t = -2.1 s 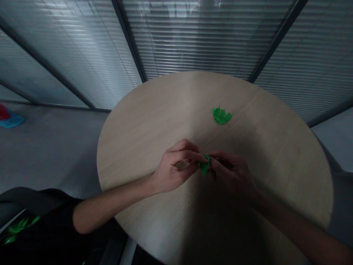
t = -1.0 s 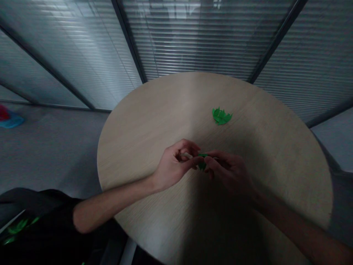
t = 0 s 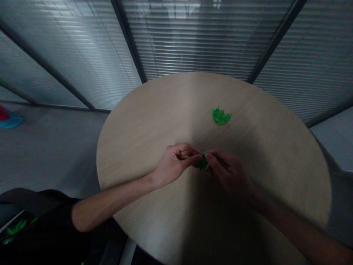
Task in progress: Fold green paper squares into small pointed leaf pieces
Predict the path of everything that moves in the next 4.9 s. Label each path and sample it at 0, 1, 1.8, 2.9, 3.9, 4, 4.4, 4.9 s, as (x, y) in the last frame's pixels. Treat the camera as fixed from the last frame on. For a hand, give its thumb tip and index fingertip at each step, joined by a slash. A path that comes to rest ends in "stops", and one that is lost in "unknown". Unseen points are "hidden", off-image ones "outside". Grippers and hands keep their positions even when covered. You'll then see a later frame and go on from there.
small folded green paper leaf: (203, 162) (201, 167) (203, 156) (204, 162) (203, 156) (199, 152) (201, 150) (201, 149)
left hand: (203, 157)/(201, 158) (205, 155)/(200, 162) (205, 157)/(203, 158) (206, 157)/(197, 171) (203, 149)/(196, 162) (207, 156)/(197, 160) (202, 153)/(194, 161) (202, 153)/(195, 159)
right hand: (206, 154)/(202, 163) (202, 157)/(203, 167) (204, 155)/(205, 163) (204, 157)/(207, 173) (205, 154)/(205, 169) (205, 152)/(203, 166) stops

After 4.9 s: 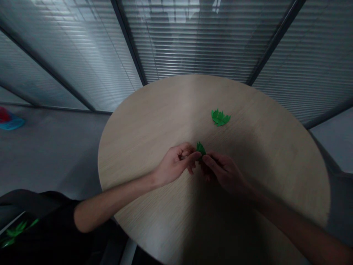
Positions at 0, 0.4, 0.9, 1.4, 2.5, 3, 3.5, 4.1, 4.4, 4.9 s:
small folded green paper leaf: (201, 150) (201, 149) (202, 151) (202, 150) (202, 156) (200, 177) (198, 176) (203, 153) stops
left hand: (202, 154)/(195, 160) (202, 155)/(199, 154) (201, 159)/(200, 151) (200, 157)/(198, 146) (199, 152)/(198, 153) (200, 151)/(195, 155) (193, 143)/(192, 147) (202, 155)/(201, 149) (205, 163)/(201, 152) (207, 167)/(199, 155)
right hand: (202, 155)/(201, 168) (206, 152)/(201, 165) (207, 150)/(205, 151) (208, 151)/(207, 152) (208, 154)/(207, 155) (206, 152)/(207, 154) (194, 190)/(192, 168) (202, 159)/(204, 151) (205, 158)/(207, 149) (204, 159)/(207, 149)

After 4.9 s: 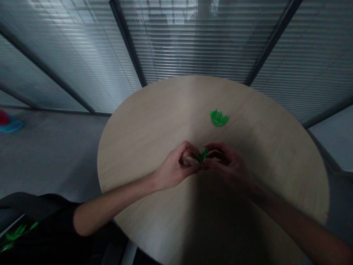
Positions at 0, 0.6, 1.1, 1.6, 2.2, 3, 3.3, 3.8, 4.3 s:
small folded green paper leaf: (203, 156) (204, 155) (203, 153) (205, 158) (206, 161) (201, 169) stops
left hand: (206, 168)/(198, 156) (205, 166)/(199, 153) (202, 162)/(204, 147) (202, 167)/(207, 150) (198, 156)/(199, 147) (202, 163)/(201, 164) (202, 162)/(202, 164) (201, 164)/(200, 163) (198, 162)/(197, 164)
right hand: (204, 160)/(206, 150) (204, 162)/(204, 151) (205, 166)/(204, 149) (208, 157)/(207, 154) (203, 162)/(206, 165) (198, 171)/(199, 173) (198, 171)/(199, 173) (199, 171)/(200, 172) (198, 168)/(201, 172)

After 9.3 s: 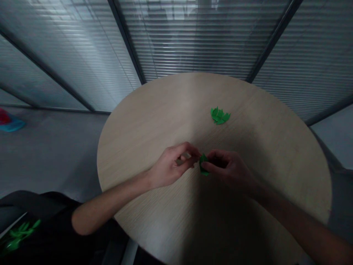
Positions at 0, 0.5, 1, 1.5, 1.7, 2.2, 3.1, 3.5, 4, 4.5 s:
small folded green paper leaf: (204, 165) (204, 166) (202, 166) (203, 159) (202, 158) (201, 154) (203, 156) (203, 154) (206, 152) (206, 152)
left hand: (196, 159)/(199, 157) (198, 163)/(198, 162) (199, 163)/(197, 162) (198, 156)/(198, 158) (200, 161)/(196, 161) (199, 154)/(196, 158) (200, 158)/(195, 159) (200, 152)/(195, 162) (202, 162)/(199, 158) (200, 161)/(197, 158)
right hand: (201, 164)/(201, 167) (200, 165)/(202, 168) (199, 166)/(201, 170) (203, 157)/(202, 162) (203, 155)/(203, 163) (204, 156)/(202, 157) (205, 157)/(207, 162) (204, 154)/(208, 163) (207, 150)/(210, 162) (206, 152)/(210, 164)

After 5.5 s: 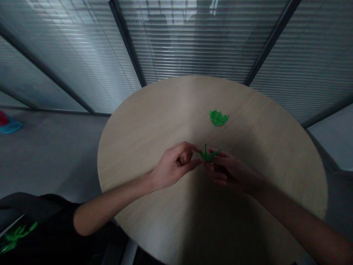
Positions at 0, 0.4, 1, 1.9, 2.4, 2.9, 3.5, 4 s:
small folded green paper leaf: (207, 155) (205, 153) (202, 155) (200, 156) (196, 128) (203, 114) (206, 117) (204, 119)
left hand: (200, 162)/(200, 154) (201, 162)/(197, 157) (197, 158)/(197, 159) (196, 158)/(195, 159) (194, 129)/(193, 131) (201, 115)/(201, 116) (203, 118)/(202, 118) (201, 120)/(201, 120)

